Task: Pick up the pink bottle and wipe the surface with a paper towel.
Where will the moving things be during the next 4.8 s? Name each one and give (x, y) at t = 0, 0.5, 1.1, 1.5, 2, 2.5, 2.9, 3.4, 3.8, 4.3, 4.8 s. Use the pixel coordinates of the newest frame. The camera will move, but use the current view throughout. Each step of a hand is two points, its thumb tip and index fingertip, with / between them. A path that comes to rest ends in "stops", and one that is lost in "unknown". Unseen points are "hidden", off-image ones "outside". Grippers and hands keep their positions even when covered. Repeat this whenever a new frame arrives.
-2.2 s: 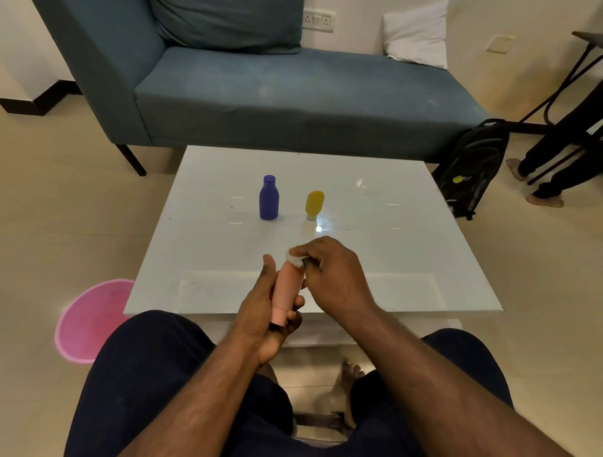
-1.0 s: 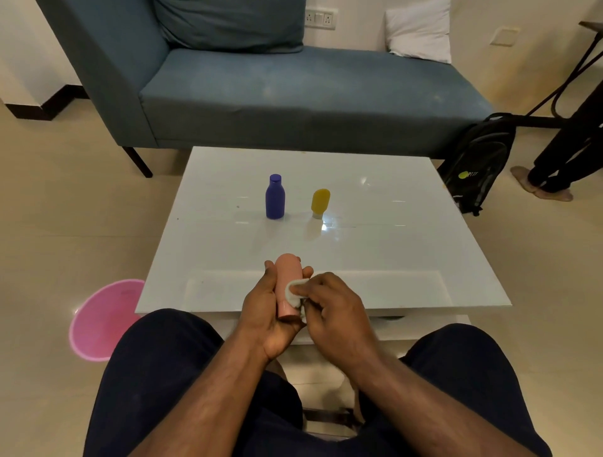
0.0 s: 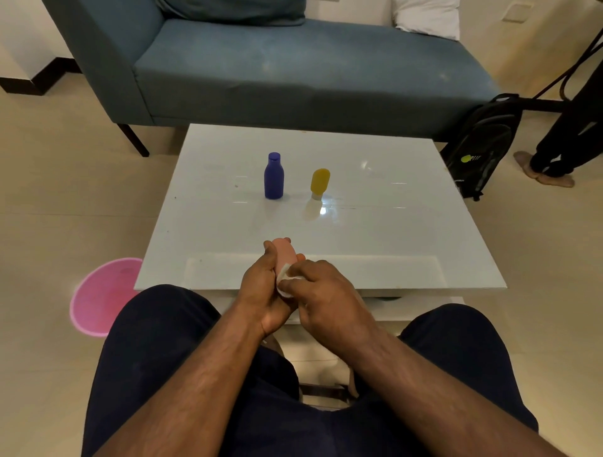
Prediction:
white paper towel: (285, 280) (291, 278) (289, 267) (287, 271) (293, 277) (273, 266) (274, 260) (299, 240) (297, 237) (305, 242) (293, 253)
left hand: (269, 242)/(295, 241) (265, 243)/(294, 246) (265, 244)/(288, 249) (266, 246)/(293, 248) (268, 241)/(284, 240) (271, 237)/(300, 248) (273, 240)/(298, 251) (282, 242)/(301, 254) (275, 241)/(304, 258) (286, 237)/(304, 251) (276, 238)/(306, 246)
right hand: (301, 299)/(280, 288) (305, 287)/(291, 276) (297, 279)/(294, 270) (295, 277)/(288, 263) (290, 269)/(286, 259) (284, 272)/(272, 261) (286, 269)/(275, 254) (307, 243)/(301, 231) (305, 239)/(300, 222) (311, 244)/(303, 238) (300, 262)/(292, 252)

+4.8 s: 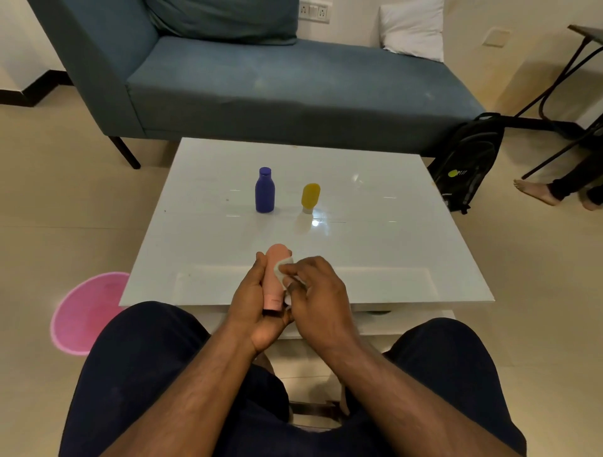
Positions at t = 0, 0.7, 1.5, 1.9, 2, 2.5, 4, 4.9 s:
pink bottle: (274, 279) (271, 278) (270, 280) (276, 280) (278, 278) (285, 287) (287, 280) (291, 280)
white paper towel: (282, 269) (280, 277) (276, 283) (273, 283) (274, 288) (285, 269) hidden (292, 276)
left hand: (265, 253)/(295, 261) (260, 256)/(295, 263) (253, 256)/(290, 272) (267, 265)/(296, 272) (272, 267)/(297, 271) (287, 261)/(300, 263) (298, 276)/(300, 262) (281, 271)/(292, 259)
right hand: (288, 278)/(281, 268) (287, 286)/(275, 276) (284, 298)/(269, 285) (283, 306)/(267, 292) (285, 309)/(269, 295) (296, 277)/(285, 267) (293, 274)/(283, 263) (301, 282)/(291, 272)

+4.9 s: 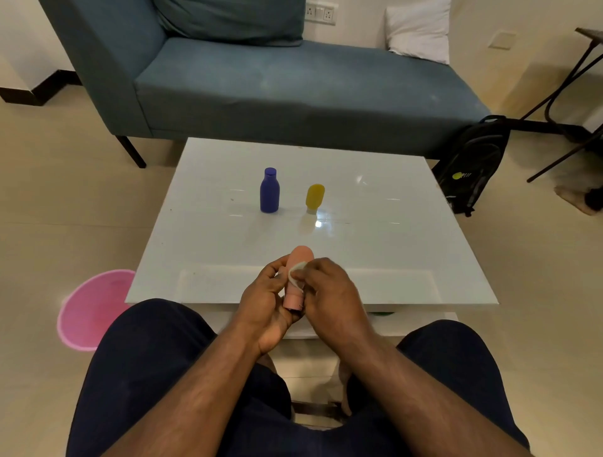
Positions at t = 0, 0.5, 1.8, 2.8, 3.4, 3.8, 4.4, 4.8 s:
pink bottle: (296, 280) (295, 276) (284, 277) (297, 284) (295, 282) (302, 285) (293, 280) (286, 274)
white paper towel: (297, 275) (303, 263) (291, 282) (297, 263) (301, 259) (310, 267) (303, 269) (298, 266)
left hand: (286, 271)/(296, 259) (285, 273)/(295, 259) (281, 269)/(300, 274) (287, 270)/(305, 274) (290, 266)/(305, 271) (300, 279)/(307, 279) (285, 271)/(298, 276) (285, 271)/(294, 271)
right hand: (306, 282)/(296, 271) (311, 271)/(301, 261) (302, 293)/(284, 285) (305, 276)/(295, 268) (302, 278)/(294, 265) (320, 266)/(310, 254) (307, 275)/(298, 266) (306, 273)/(295, 263)

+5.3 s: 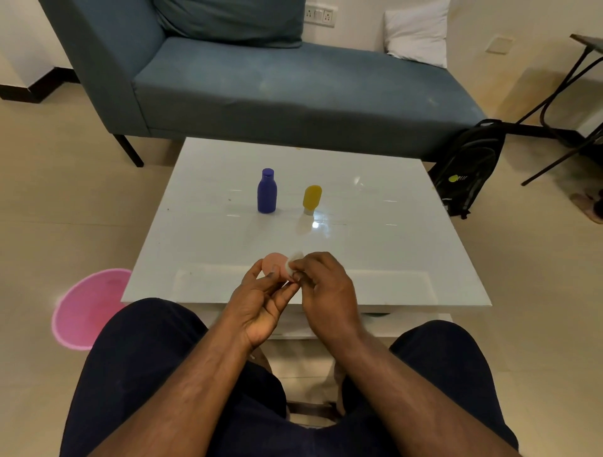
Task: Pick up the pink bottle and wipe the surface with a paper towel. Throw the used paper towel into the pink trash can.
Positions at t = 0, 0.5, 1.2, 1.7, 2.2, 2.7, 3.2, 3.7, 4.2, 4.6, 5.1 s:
pink bottle: (277, 266) (279, 267) (285, 281) (292, 285) (288, 291) (290, 289) (303, 278) (304, 255) (328, 232) (343, 215) (346, 199)
white paper towel: (293, 264) (299, 274) (287, 279) (301, 264) (295, 260) (288, 275) (309, 265) (318, 245) (344, 234) hidden hidden
left hand: (280, 273)/(277, 261) (280, 278)/(275, 254) (274, 268)/(288, 266) (282, 270)/(299, 265) (267, 254)/(302, 269) (262, 251)/(304, 256) (296, 258)/(318, 263) (298, 251)/(308, 250) (324, 238)/(322, 229) (336, 217)/(335, 208) (341, 201)/(342, 194)
right hand: (302, 277)/(293, 266) (305, 279)/(298, 272) (299, 288)/(286, 279) (310, 264)/(302, 256) (299, 266)/(290, 253) (290, 292)/(282, 276) (312, 274)/(302, 265) (324, 245)/(318, 238) (343, 228)/(340, 222) (348, 218)/(349, 210) (351, 204)/(351, 197)

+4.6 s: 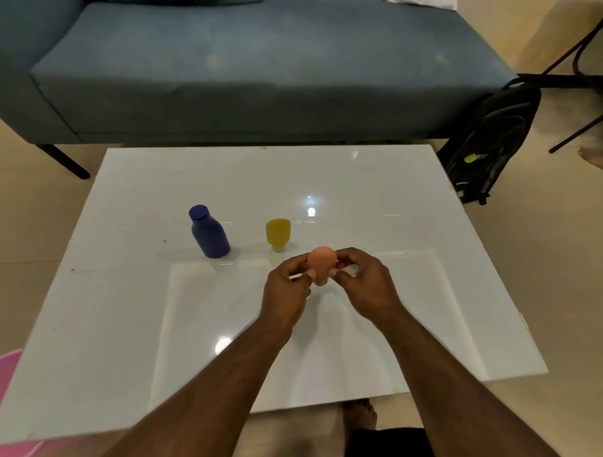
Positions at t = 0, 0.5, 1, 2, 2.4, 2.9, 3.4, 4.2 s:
pink bottle: (322, 264) (328, 231) (328, 228) (329, 230) (329, 230) (329, 230) (329, 230) hidden
white paper towel: hidden hidden hidden (326, 309) (242, 350) (60, 380) outside outside
left hand: (312, 267)/(311, 252) (321, 233)/(321, 226) (321, 233)/(322, 225) (314, 295)/(318, 293) (224, 331)/(234, 325) (32, 371)/(48, 359) outside outside
right hand: (330, 271)/(331, 258) (336, 236)/(335, 227) (337, 234)/(334, 224) (325, 300)/(329, 270) (240, 342)/(244, 333) (57, 364)/(70, 352) outside outside

